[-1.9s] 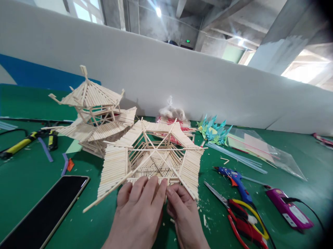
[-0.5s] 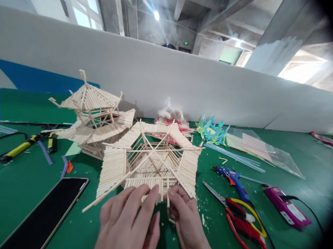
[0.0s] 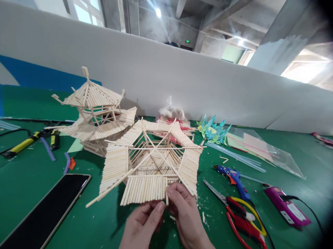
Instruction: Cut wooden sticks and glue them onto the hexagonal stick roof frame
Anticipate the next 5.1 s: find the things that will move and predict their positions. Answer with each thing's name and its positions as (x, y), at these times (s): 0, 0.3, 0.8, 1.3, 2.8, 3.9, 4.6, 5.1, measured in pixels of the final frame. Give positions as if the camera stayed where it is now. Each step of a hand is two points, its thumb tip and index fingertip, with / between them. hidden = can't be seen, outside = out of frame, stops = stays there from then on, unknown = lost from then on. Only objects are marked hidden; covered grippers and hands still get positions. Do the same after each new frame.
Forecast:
left hand: (166, 203)/(165, 206) (171, 202)/(170, 205) (171, 202)/(170, 202) (171, 205)/(168, 203) (172, 200)/(173, 207) (172, 202)/(170, 213) unknown
right hand: (167, 189)/(169, 200) (168, 187)/(169, 198) (168, 187)/(169, 198) (168, 187)/(169, 198) (168, 186)/(170, 200) (168, 189)/(170, 204) (238, 222)/(233, 211) (247, 226)/(238, 201)

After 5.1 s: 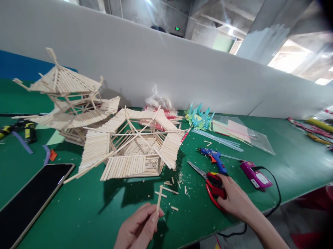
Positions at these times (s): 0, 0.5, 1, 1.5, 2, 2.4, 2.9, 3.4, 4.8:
short wooden stick: hidden hidden (134, 191) (131, 190) (146, 197) (151, 201) (153, 203) (154, 205) hidden
red and yellow scissors: (212, 183) (216, 192) (184, 201) (180, 205) (175, 209) (177, 212) (178, 212) (177, 214) (179, 207)
right hand: (220, 194)/(215, 176) (213, 200)/(214, 182) (184, 219)/(183, 189) (182, 226)/(179, 191) (177, 231)/(176, 194) (181, 228)/(176, 198) (182, 229)/(178, 201) (183, 233)/(177, 210) (198, 214)/(189, 198)

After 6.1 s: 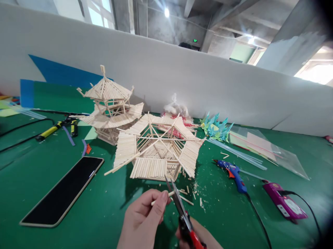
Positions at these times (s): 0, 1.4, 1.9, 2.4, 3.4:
short wooden stick: (163, 198) (168, 192) (170, 192) (171, 193) (171, 196)
left hand: (166, 193)/(168, 209) (167, 193)/(168, 211) (172, 194)/(175, 207) (173, 195)/(174, 208) (170, 197)/(173, 208)
right hand: (179, 229)/(176, 236) (174, 228)/(173, 230) (178, 219)/(170, 240) (179, 232)/(175, 226) (180, 242)/(178, 223)

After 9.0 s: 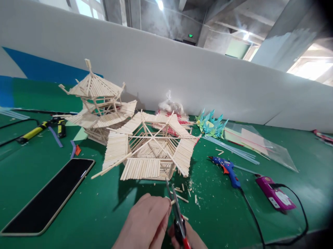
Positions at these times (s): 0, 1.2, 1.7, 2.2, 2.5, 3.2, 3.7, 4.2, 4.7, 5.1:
short wooden stick: (171, 203) hidden (168, 208) (163, 209) (163, 203) (165, 194) (166, 195) (168, 195) stops
red and yellow scissors: hidden (181, 233) (178, 230) (176, 221) (178, 215) (177, 210) stops

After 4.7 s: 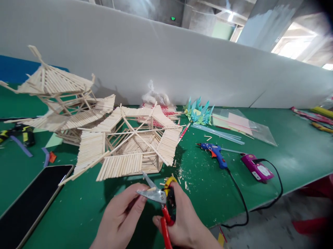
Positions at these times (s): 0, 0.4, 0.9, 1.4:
right hand: (161, 219)/(164, 193) (160, 221)/(167, 195) (177, 241)/(177, 187) (177, 234)/(175, 223)

